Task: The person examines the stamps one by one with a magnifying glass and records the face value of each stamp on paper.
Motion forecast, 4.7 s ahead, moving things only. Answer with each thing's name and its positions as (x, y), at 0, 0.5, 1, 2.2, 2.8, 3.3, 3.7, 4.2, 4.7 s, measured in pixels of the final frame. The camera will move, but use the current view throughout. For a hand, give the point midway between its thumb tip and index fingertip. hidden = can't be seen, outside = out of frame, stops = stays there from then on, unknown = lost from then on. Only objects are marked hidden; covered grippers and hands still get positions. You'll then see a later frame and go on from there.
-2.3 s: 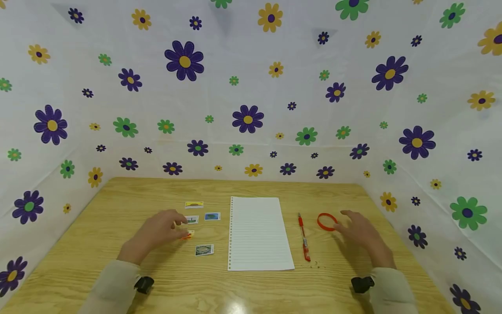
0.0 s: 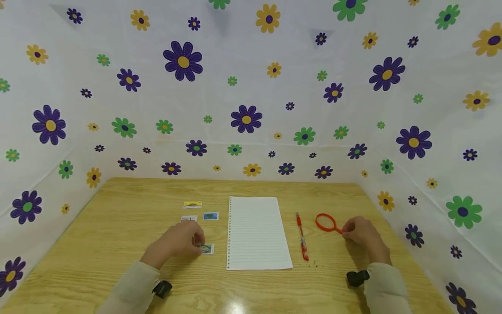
red magnifying glass: (334, 228) (331, 225) (321, 218) (273, 223) (256, 229) (245, 233) (236, 237) (230, 242) (226, 245)
right hand: (343, 231) (340, 228) (329, 222) (285, 224) (268, 229) (258, 233) (251, 235) (244, 239) (241, 243)

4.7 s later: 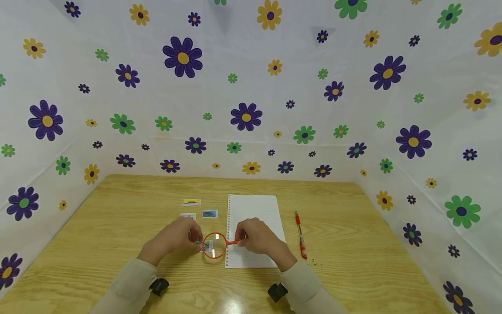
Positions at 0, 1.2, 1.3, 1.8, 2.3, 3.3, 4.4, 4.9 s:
red magnifying glass: (225, 243) (225, 243) (225, 243) (226, 241) (233, 236) (267, 220) (306, 217) (321, 218)
right hand: (240, 241) (239, 241) (240, 241) (241, 239) (248, 234) (278, 222) (316, 221) (329, 223)

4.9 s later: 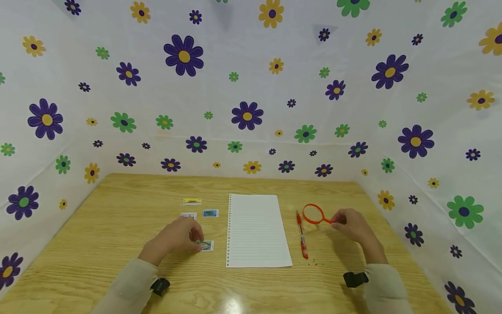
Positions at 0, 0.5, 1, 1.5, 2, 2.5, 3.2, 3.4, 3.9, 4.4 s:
red magnifying glass: (322, 218) (332, 219) (334, 220) (338, 223) stops
left hand: (205, 244) (205, 244) (205, 243) (205, 243) (205, 243) (205, 244) (205, 244) (206, 243) (209, 236) (230, 230)
right hand: (331, 223) (340, 224) (343, 225) (347, 227) (348, 230) (348, 231) (348, 233) (348, 232) (337, 220) (311, 218)

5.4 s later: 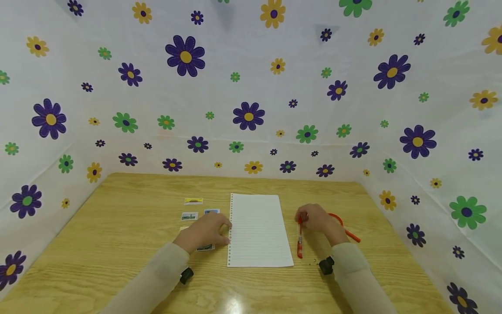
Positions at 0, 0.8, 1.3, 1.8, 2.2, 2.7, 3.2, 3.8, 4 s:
red pen: (300, 235) (295, 232) (290, 213) (285, 197) (284, 194) (279, 197) (272, 196) (265, 197) (263, 196)
right hand: (300, 221) (300, 222) (297, 213) (287, 208) (279, 205) (270, 206) (262, 206) (254, 205) (251, 205)

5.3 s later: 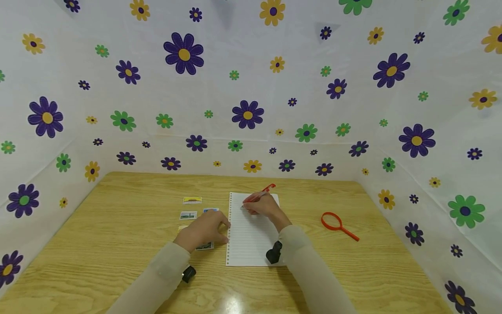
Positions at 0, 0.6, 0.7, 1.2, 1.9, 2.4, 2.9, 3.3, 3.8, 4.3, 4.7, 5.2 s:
right hand: (245, 203) (244, 203) (244, 203) (245, 205) (245, 205) (247, 203) (247, 206) (249, 204) (248, 205) (249, 204) (248, 203) (256, 203)

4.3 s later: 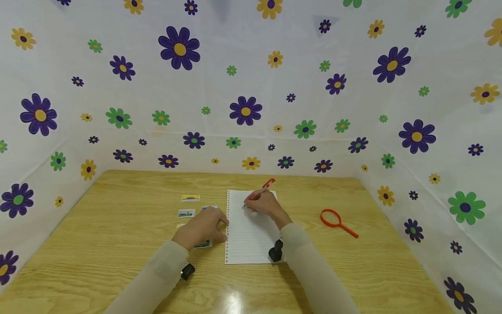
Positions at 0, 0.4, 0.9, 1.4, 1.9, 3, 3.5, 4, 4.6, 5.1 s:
red pen: (258, 193) (259, 193) (265, 197) (274, 211) (291, 216) (297, 221) (296, 224) (297, 226) (301, 228) (302, 230)
right hand: (247, 201) (247, 201) (254, 201) (270, 200) (287, 203) (296, 206) (294, 206) (295, 208) stops

